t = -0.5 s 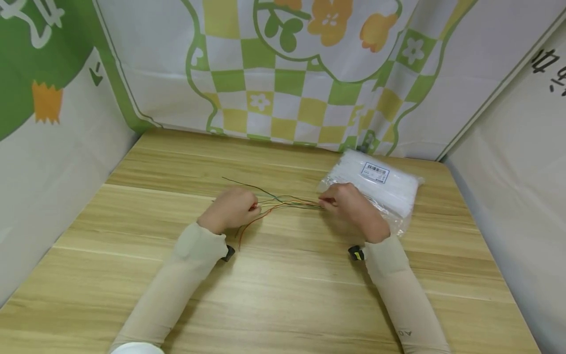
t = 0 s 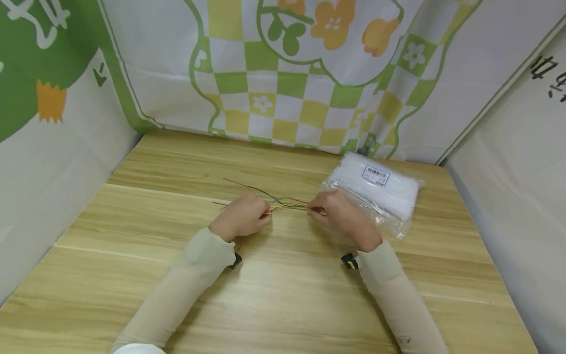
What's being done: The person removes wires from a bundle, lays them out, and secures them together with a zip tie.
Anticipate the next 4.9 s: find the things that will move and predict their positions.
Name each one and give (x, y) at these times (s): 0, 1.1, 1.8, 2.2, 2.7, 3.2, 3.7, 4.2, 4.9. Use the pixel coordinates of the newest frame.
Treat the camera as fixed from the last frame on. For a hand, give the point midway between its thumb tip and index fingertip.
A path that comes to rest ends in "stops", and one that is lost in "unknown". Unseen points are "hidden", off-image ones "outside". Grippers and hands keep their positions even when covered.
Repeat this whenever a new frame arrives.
left hand: (256, 217) (270, 228) (271, 226) (272, 228) (263, 219) (261, 206) (239, 205) (235, 204) (234, 203)
right hand: (300, 211) (276, 227) (291, 218) (282, 224) (308, 206) (312, 206) (324, 201) (328, 201) (327, 204)

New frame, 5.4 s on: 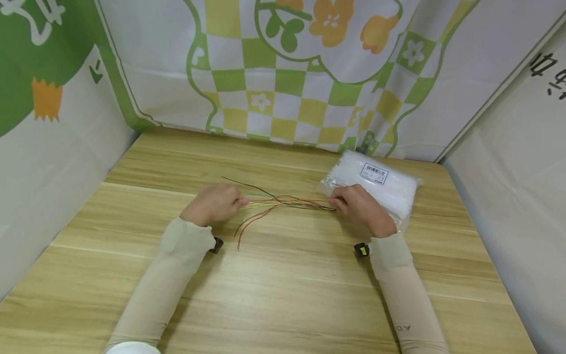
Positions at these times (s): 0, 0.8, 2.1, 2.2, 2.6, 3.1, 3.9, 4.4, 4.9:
left hand: (238, 205) (234, 211) (236, 207) (238, 208) (251, 214) (260, 218) (270, 227) (271, 226) (276, 225)
right hand: (322, 204) (317, 206) (317, 201) (314, 201) (303, 205) (293, 214) (277, 225) (294, 217) (285, 217)

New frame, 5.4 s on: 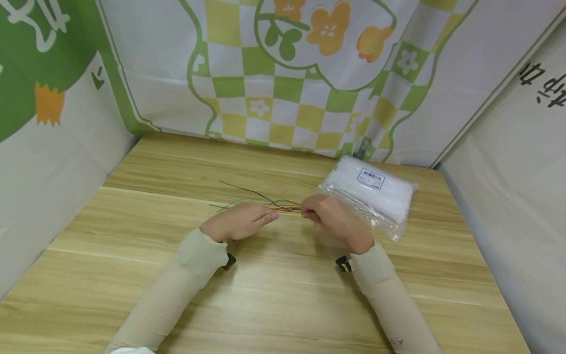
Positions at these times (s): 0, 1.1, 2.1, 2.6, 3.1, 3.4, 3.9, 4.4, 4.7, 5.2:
left hand: (266, 221) (226, 203) (218, 204) (220, 207) (223, 209) (225, 211) (222, 211) (227, 209) (230, 209) (239, 213)
right hand: (297, 213) (326, 201) (321, 206) (319, 208) (320, 212) (320, 213) (320, 214) (320, 212) (317, 210) (307, 211)

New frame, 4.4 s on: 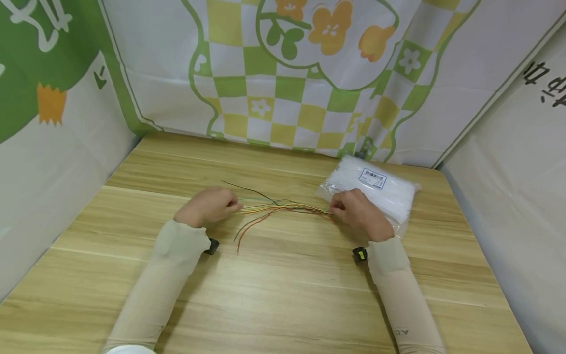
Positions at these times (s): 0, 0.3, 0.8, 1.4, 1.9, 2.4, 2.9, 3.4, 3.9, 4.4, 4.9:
left hand: (228, 209) (232, 209) (240, 213) (252, 222) (259, 226) (269, 235) (268, 231) (278, 232) (268, 227) (253, 214) (228, 202)
right hand: (322, 212) (318, 209) (309, 211) (295, 218) (279, 226) (270, 232) (270, 226) (272, 227) (280, 222) (301, 210) (326, 201)

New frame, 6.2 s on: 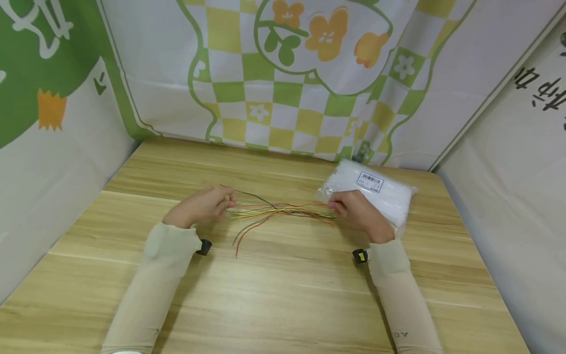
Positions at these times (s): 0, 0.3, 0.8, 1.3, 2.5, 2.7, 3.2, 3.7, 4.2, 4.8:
left hand: (228, 205) (228, 207) (230, 210) (230, 212) (244, 212) (241, 212) (256, 211) (256, 214) stops
right hand: (321, 206) (319, 206) (316, 212) (315, 216) (319, 211) (321, 210) (337, 203) (342, 198) (337, 187) (335, 188)

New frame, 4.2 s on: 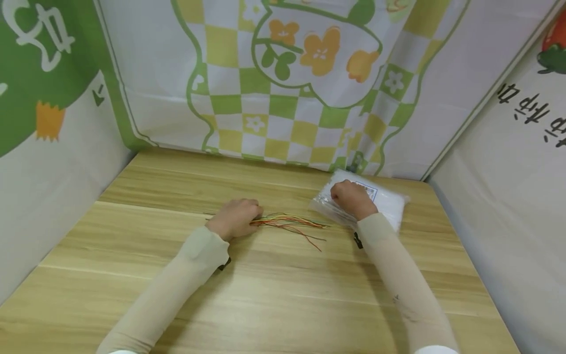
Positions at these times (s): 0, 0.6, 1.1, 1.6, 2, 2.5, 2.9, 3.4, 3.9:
white zip tie: hidden hidden hidden hidden hidden (320, 200) (307, 198) (293, 212) (289, 226)
right hand: (332, 195) (330, 196) (328, 197) (330, 196) (330, 197) (318, 198) (306, 202) (294, 212) (287, 224)

